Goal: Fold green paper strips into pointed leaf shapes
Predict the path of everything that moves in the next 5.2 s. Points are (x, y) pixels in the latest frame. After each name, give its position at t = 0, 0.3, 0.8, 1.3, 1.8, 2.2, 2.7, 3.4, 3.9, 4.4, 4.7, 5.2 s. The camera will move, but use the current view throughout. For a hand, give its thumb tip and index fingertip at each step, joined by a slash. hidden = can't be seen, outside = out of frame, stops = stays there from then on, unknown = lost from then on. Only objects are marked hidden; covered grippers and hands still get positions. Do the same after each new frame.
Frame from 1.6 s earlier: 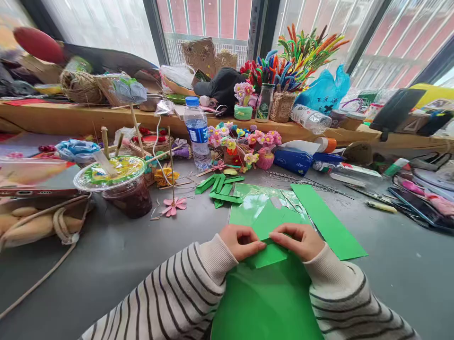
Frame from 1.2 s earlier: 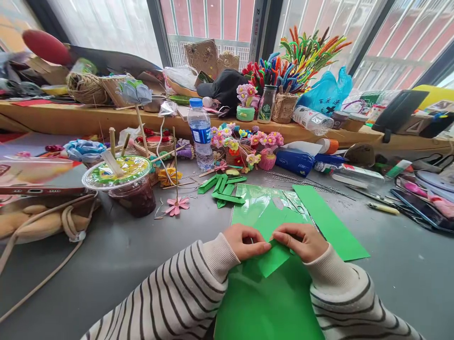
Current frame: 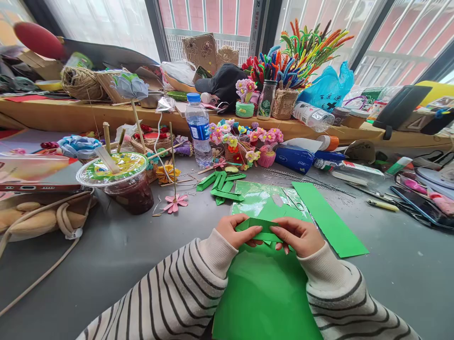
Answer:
small folded green paper piece: (261, 230) (261, 230) (260, 228) (260, 226) (260, 229) (259, 230) (264, 231) (263, 228) (263, 228) (262, 231) (258, 232) (261, 241)
left hand: (265, 229)/(257, 230) (266, 229)/(263, 231) (267, 234)/(263, 233) (266, 230)/(262, 229) (260, 218)/(262, 228) (256, 214)/(260, 229) (261, 222)/(262, 229) (261, 224)/(261, 223) (263, 224)/(260, 221) (264, 228)/(259, 221) (263, 227)/(254, 214) (265, 234)/(261, 228)
right hand: (272, 229)/(270, 227) (272, 228)/(266, 222) (272, 228)/(266, 222) (270, 230)/(268, 220) (272, 229)/(263, 222) (272, 229)/(263, 223) (275, 223)/(263, 227) (273, 225)/(266, 224) (271, 228)/(265, 223) (270, 229)/(267, 231) (265, 236)/(264, 239) (270, 230)/(267, 236)

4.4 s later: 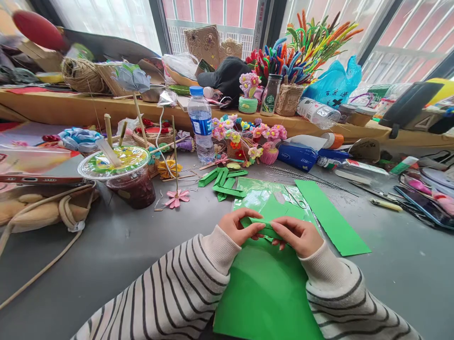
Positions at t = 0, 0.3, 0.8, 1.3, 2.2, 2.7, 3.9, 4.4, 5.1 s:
small folded green paper piece: (265, 228) (260, 229) (263, 238) (267, 247) (265, 232) (266, 228) stops
left hand: (267, 225)/(261, 218) (265, 224)/(256, 210) (268, 231)/(263, 224) (272, 238)/(257, 220) (265, 222)/(254, 212) (265, 218)/(256, 215) (268, 225)/(264, 223) (267, 228)/(265, 222) (264, 223)/(262, 222)

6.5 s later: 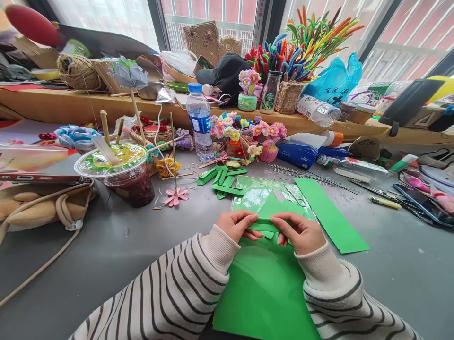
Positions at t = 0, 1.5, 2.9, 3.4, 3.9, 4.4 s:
small folded green paper piece: (263, 225) (264, 224) (267, 237) (271, 239) stops
left hand: (260, 215)/(259, 220) (262, 220)/(258, 219) (275, 238)/(261, 246) (279, 244)/(256, 247) (273, 233)/(270, 244) (274, 236)/(270, 245)
right hand: (274, 221)/(271, 221) (269, 225)/(271, 220) (273, 222)/(273, 231) (270, 223)/(284, 239) (271, 223)/(282, 237) (270, 223)/(277, 236)

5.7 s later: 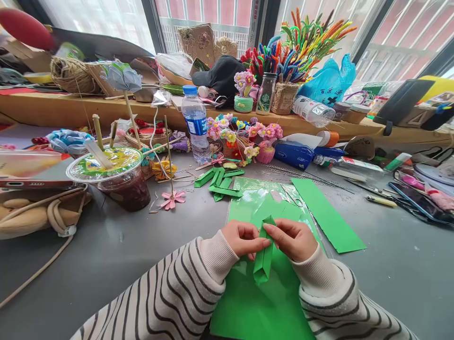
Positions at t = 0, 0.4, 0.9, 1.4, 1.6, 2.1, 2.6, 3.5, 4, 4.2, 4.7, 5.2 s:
small folded green paper piece: (264, 250) (265, 246) (265, 236) (264, 228) (265, 229) (264, 229) (263, 229) (264, 229) (265, 230) (267, 234) (270, 225) (266, 223)
left hand: (273, 242)/(257, 248) (273, 246)/(260, 248) (271, 235)/(264, 239) (266, 229)/(260, 230) (265, 226)/(261, 229) (264, 226)/(261, 228) (263, 225)/(261, 229) (259, 222)/(258, 228) (261, 228)/(261, 228) (264, 233)/(261, 237) (259, 221)/(264, 226) (268, 233)/(260, 243)
right hand: (265, 227)/(270, 239) (268, 225)/(271, 234) (269, 220)/(271, 223) (271, 218)/(270, 222) (271, 219)/(271, 222) (271, 219)/(270, 221) (271, 220)/(269, 221) (273, 221)/(273, 228) (273, 221)/(272, 226) (273, 222)/(273, 226) (288, 209)/(281, 200) (273, 218)/(272, 226)

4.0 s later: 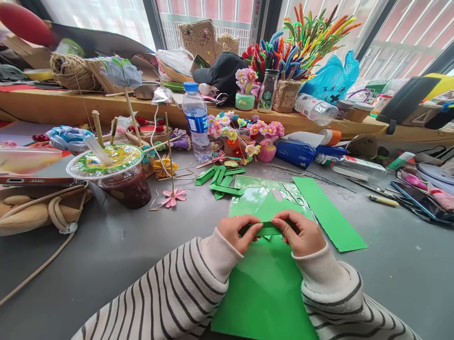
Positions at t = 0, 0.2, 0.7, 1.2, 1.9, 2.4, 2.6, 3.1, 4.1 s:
left hand: (263, 226)/(263, 227) (265, 231)/(263, 236) (261, 220)/(265, 224) (269, 232)/(261, 242) (275, 245)/(256, 249) unknown
right hand: (275, 220)/(273, 225) (274, 220)/(274, 225) (290, 208)/(283, 199) (274, 217)/(274, 225) (269, 221)/(288, 237) (268, 219)/(281, 236) (269, 222)/(277, 237) stops

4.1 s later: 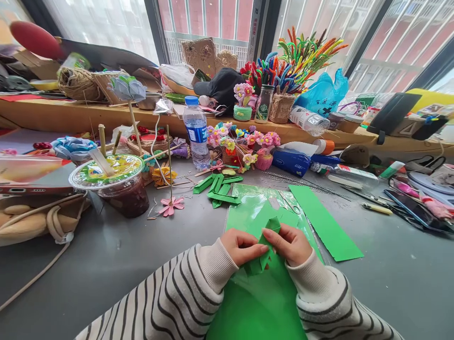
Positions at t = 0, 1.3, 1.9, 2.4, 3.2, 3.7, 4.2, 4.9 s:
small folded green paper piece: (265, 245) (260, 238) (259, 239) (260, 240) (261, 237) (262, 233) (262, 234) (256, 226)
left hand: (269, 248)/(253, 262) (260, 233)/(255, 233) (259, 230)/(253, 234) (258, 231)/(256, 234) (262, 238)/(256, 233) (258, 230)/(250, 232) (257, 229)/(251, 229) (255, 227)/(249, 231)
right hand: (264, 232)/(272, 246) (263, 233)/(266, 236) (267, 225)/(264, 238) (267, 230)/(266, 238) (271, 229)/(268, 236) (274, 227)/(270, 232) (274, 229)/(276, 241) (285, 217)/(279, 221)

